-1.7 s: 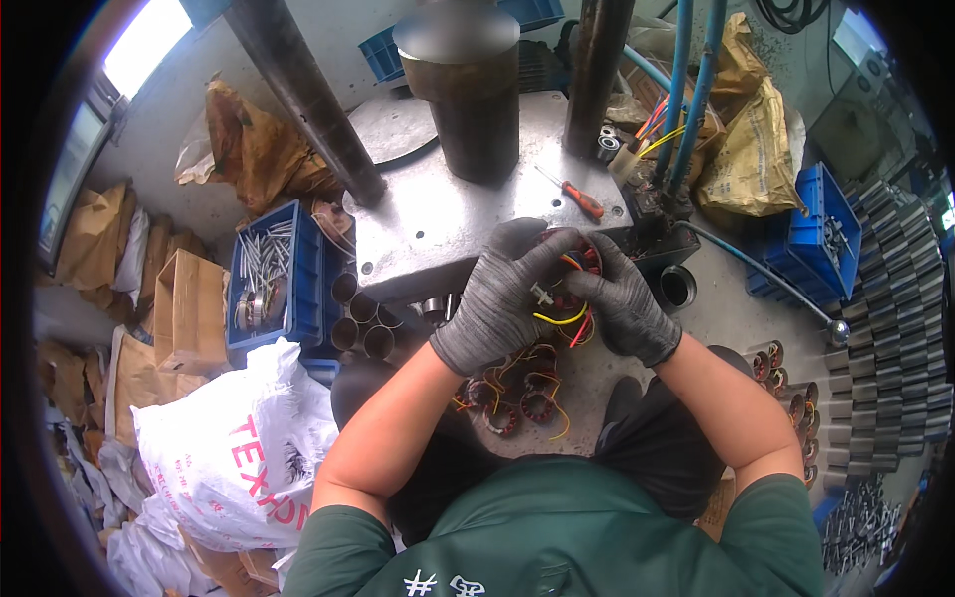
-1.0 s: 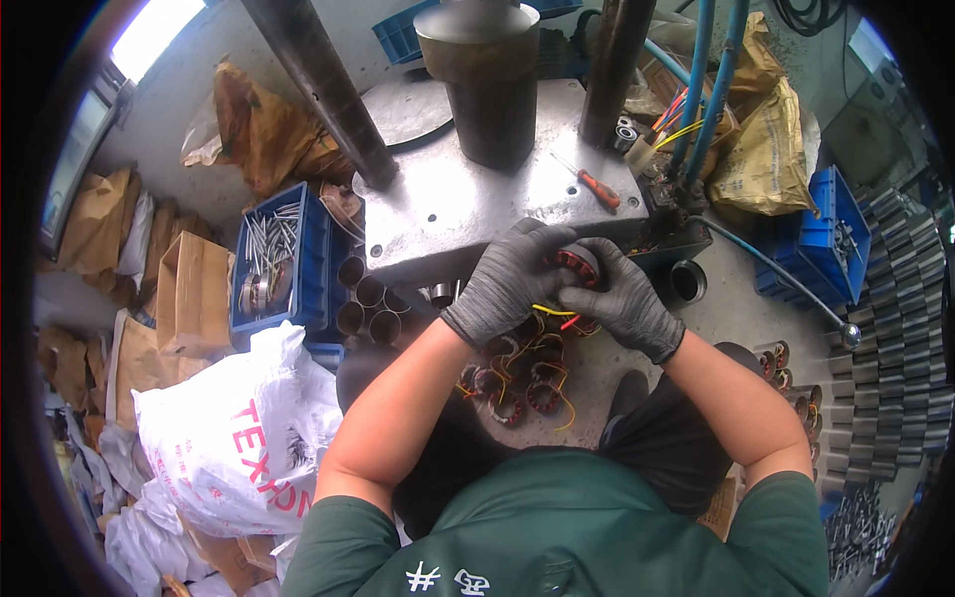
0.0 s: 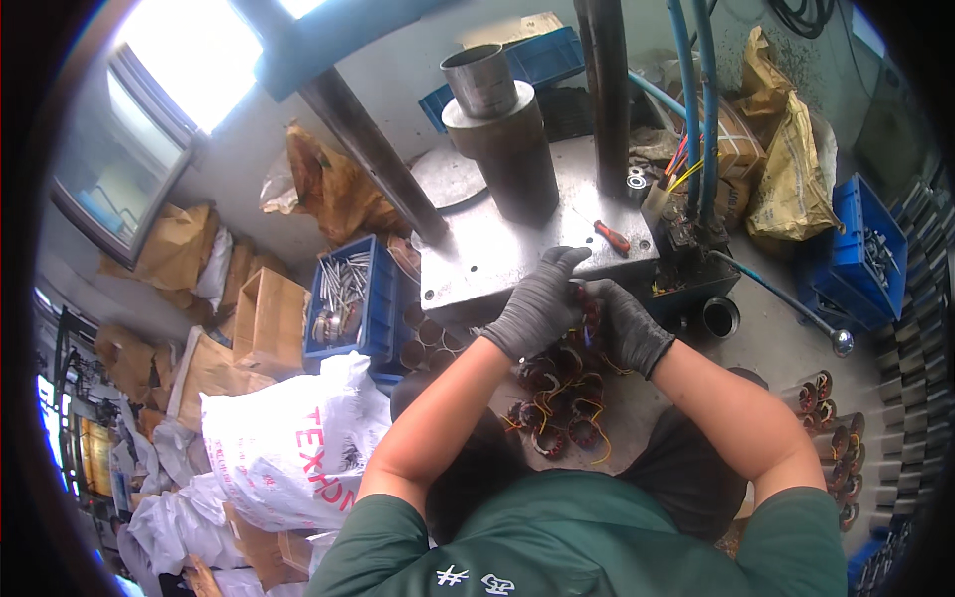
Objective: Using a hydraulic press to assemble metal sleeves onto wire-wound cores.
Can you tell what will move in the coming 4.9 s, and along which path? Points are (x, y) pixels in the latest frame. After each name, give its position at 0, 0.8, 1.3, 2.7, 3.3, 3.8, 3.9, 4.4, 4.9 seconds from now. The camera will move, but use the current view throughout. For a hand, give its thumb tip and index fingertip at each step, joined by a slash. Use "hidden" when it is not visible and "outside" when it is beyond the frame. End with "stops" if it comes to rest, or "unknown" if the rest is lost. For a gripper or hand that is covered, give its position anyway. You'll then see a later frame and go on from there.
wire-wound stator core: (586, 306) (552, 182) (458, 40) (466, 41) stops
shiny steel sleeve: (440, 361) (440, 361) (440, 361) (440, 361) (440, 382) (364, 346) (371, 319) (442, 144) (485, 38)
blue press lever with chrome knob: (782, 293) (782, 293) (782, 293) hidden hidden (744, 215) (744, 228) hidden hidden
left hand: (576, 294)/(582, 251) (573, 215)/(537, 149) (486, 50)/(452, 32) (430, 372)/(416, 363) (450, 370)/(444, 374) (342, 349)/(385, 318) (337, 329)/(391, 295) (439, 167)/(433, 130) (521, 69)/(451, 12)
right hand: (581, 287)/(562, 292) (623, 246)/(597, 260) (567, 302)/(556, 316) (690, 302)/(680, 293) (842, 251)/(855, 230) (792, 135)/(807, 117) (804, 133)/(815, 116) (818, 154)/(834, 139) (813, 156)/(831, 139)

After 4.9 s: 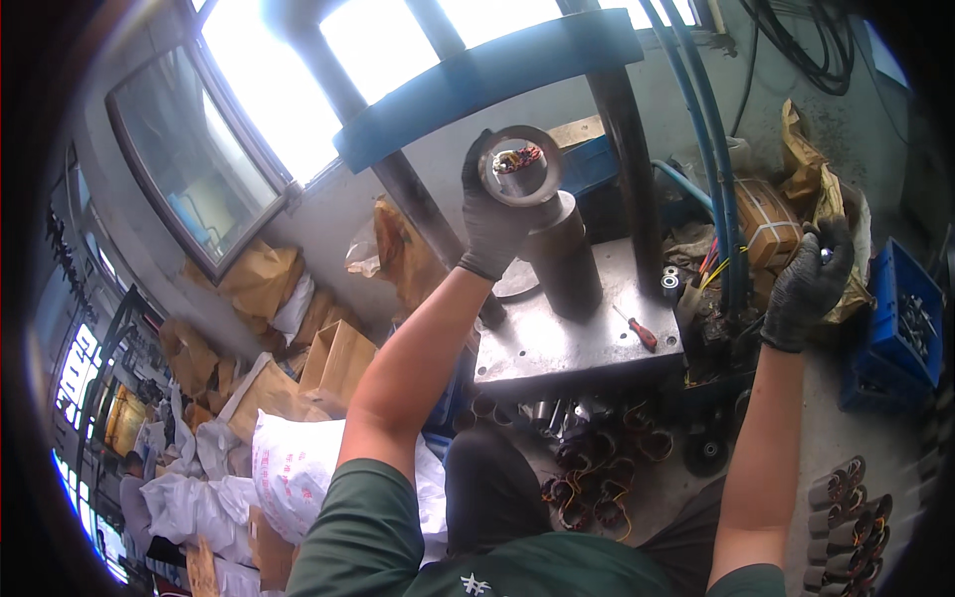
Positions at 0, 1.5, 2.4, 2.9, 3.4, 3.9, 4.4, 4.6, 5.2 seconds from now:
shiny steel sleeve: (521, 169) (499, 126) (516, 129) (524, 133) (519, 140) (524, 136) (527, 138) (524, 141) (527, 146)
dull gray metal guide tube: (527, 185) (527, 185) (543, 195) stops
blue press lever with chrome knob: hidden (771, 331) (769, 398) (767, 397) (765, 393) (769, 405) (763, 326) (766, 337) (761, 380)
left hand: (554, 191)/(496, 142) (520, 130)/(484, 120) (542, 176)/(519, 162) (550, 175)/(520, 158) (524, 166)/(514, 153) (553, 176)/(519, 160) stops
right hand: (815, 238)/(832, 215) (795, 243)/(795, 239) (765, 476)/(773, 470) (778, 467)/(785, 465) (783, 466)/(781, 461) (769, 496)/(771, 485) (801, 242)/(799, 227) (796, 276)/(799, 247) (779, 449)/(778, 426)

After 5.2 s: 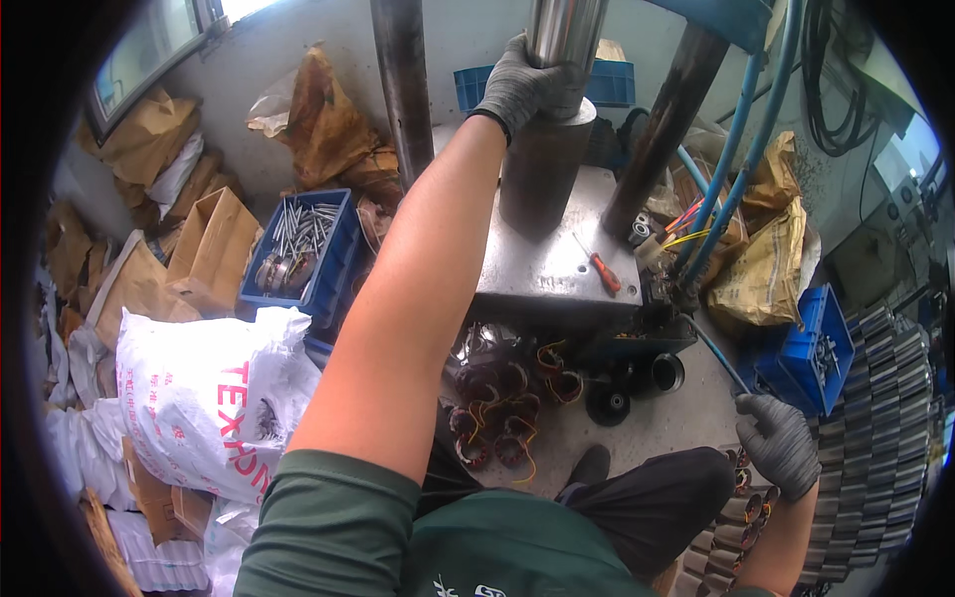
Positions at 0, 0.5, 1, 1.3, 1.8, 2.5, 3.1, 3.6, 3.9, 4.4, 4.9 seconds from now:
shiny steel sleeve: (566, 31) (563, 37) (564, 39) (563, 40) (561, 47) (561, 50) (561, 53) (560, 54) (563, 52) (507, 124) (482, 218)
dull gray metal guide tube: (561, 96) (560, 95) (560, 96) (559, 97) (559, 100) (559, 102) (560, 104) (560, 105) (561, 104) (548, 175) (533, 249)
blue press lever with chrome knob: (721, 360) (715, 384) (716, 384) (718, 375) (721, 375) (722, 372) (721, 366) (749, 340) (759, 291) (756, 293) (694, 333)
left hand: (582, 72)/(544, 43) (581, 64)/(542, 44) (578, 72)/(543, 46) (579, 71)/(541, 44) (581, 76)/(538, 57) (581, 76)/(539, 63) (580, 77)/(539, 62) (578, 78)/(541, 56) (580, 79)/(546, 49) (554, 160)/(516, 108) (488, 218)/(497, 210)
right hand: (741, 431)/(739, 410) (714, 466)/(719, 460) (715, 466)/(717, 450) (732, 455)/(732, 434) (736, 452)/(732, 437) (739, 449)/(734, 434) (748, 437)/(743, 419) (812, 332)/(809, 309) (818, 217)/(813, 200) (801, 212)/(826, 189) (676, 397)/(682, 359)

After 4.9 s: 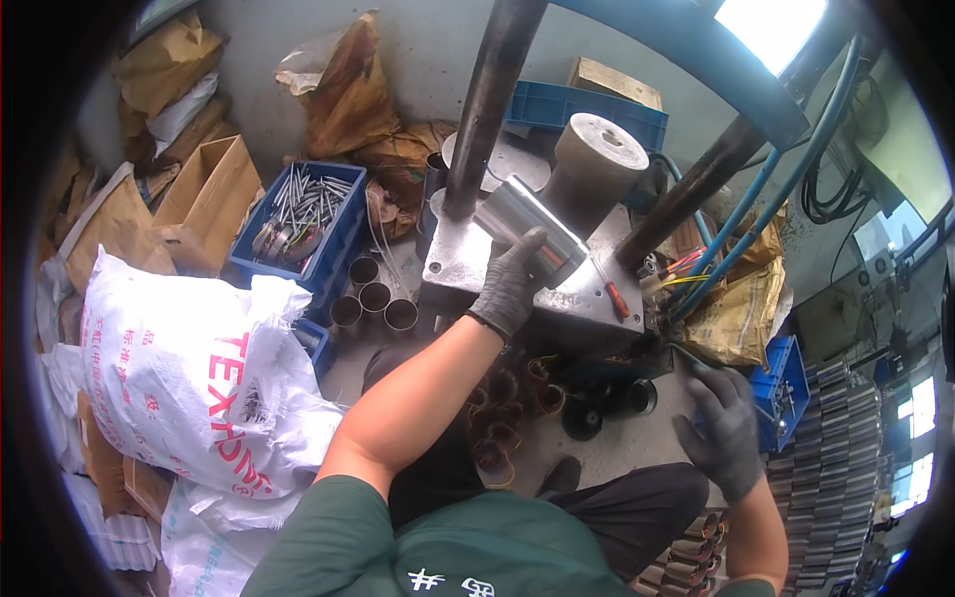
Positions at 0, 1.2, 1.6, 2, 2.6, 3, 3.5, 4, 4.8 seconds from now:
shiny steel sleeve: (527, 230) (523, 224) (529, 220) (532, 240) (515, 233) (507, 223) (512, 224) (531, 236) (534, 242)
dull gray metal guide tube: (567, 269) (553, 279) (567, 266) (559, 271) (556, 277) (547, 272) (552, 273) (557, 269) (568, 299)
blue press lever with chrome knob: (698, 363) (728, 395) stops
left hand: (537, 232)/(539, 225) (548, 229)/(528, 222) (541, 220)/(513, 212) (506, 215)/(488, 224) (511, 218)/(510, 222) (508, 211)/(498, 195) (514, 209)/(503, 195) (510, 215)/(499, 219) (528, 225)/(531, 217)
right hand: (685, 413)/(696, 382) (544, 251)/(548, 238) (533, 280)/(572, 226) (531, 287)/(570, 243) (525, 289)/(559, 244) (541, 263)/(525, 235) (520, 283)/(556, 236) (537, 285)/(575, 239) (529, 306)/(569, 263)

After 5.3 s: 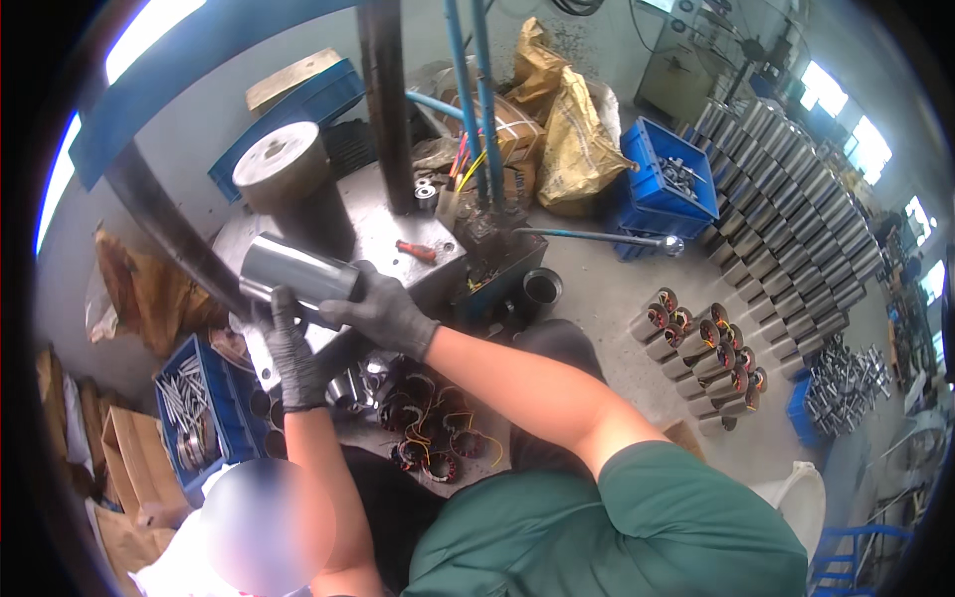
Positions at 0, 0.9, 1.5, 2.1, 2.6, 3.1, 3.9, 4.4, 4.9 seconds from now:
shiny steel sleeve: (298, 278) (301, 300) (326, 304) (307, 306) (307, 301) (310, 294) (354, 300) (323, 311) (333, 315)
dull gray metal guide tube: (358, 291) (363, 308) (366, 318) (354, 313) (350, 301) (346, 299) (392, 309) (359, 326) (371, 323)
left hand: (272, 289)/(270, 284) (269, 286)/(255, 273) (265, 264)/(268, 272) (251, 287)/(250, 278) (263, 297)/(246, 292) (266, 257)/(267, 271) (308, 257)/(303, 262) (294, 260)/(286, 265) (286, 274)/(280, 276)
right hand: (326, 312)/(347, 276) (328, 313)/(333, 303) (359, 341)/(361, 282) (352, 334)/(339, 280) (350, 323)/(335, 262) (335, 327)/(341, 263) (368, 334)/(386, 288) (331, 320)/(352, 328) (347, 318)/(367, 323)

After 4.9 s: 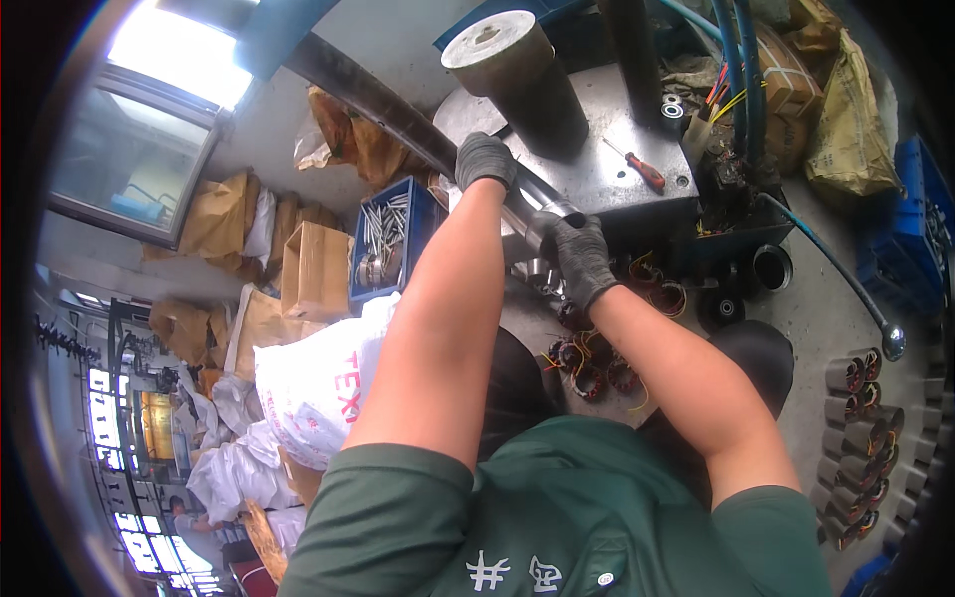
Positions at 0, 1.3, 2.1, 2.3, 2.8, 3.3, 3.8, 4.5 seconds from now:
wire-wound stator core: hidden hidden hidden hidden (773, 283) (846, 390) hidden hidden
shiny steel sleeve: (533, 206) (516, 205) (560, 260) (613, 272) (775, 284) (839, 391) (855, 379) hidden
dull gray metal guide tube: (567, 227) (500, 6) (468, 14) stops
left hand: (495, 155)/(490, 155) (461, 163)/(466, 167) (566, 212)/(566, 196) (621, 273)/(640, 248) (623, 243)/(642, 223) (607, 348)/(622, 333) (581, 343)/(588, 329) (594, 323)/(602, 304)
right hand: (538, 217)/(565, 224) (478, 39)/outside (592, 202)/(599, 210) (611, 244)/(607, 250) (784, 292)/(782, 302) (839, 394)/(836, 391) (877, 376)/(873, 380) (825, 286)/(824, 286)

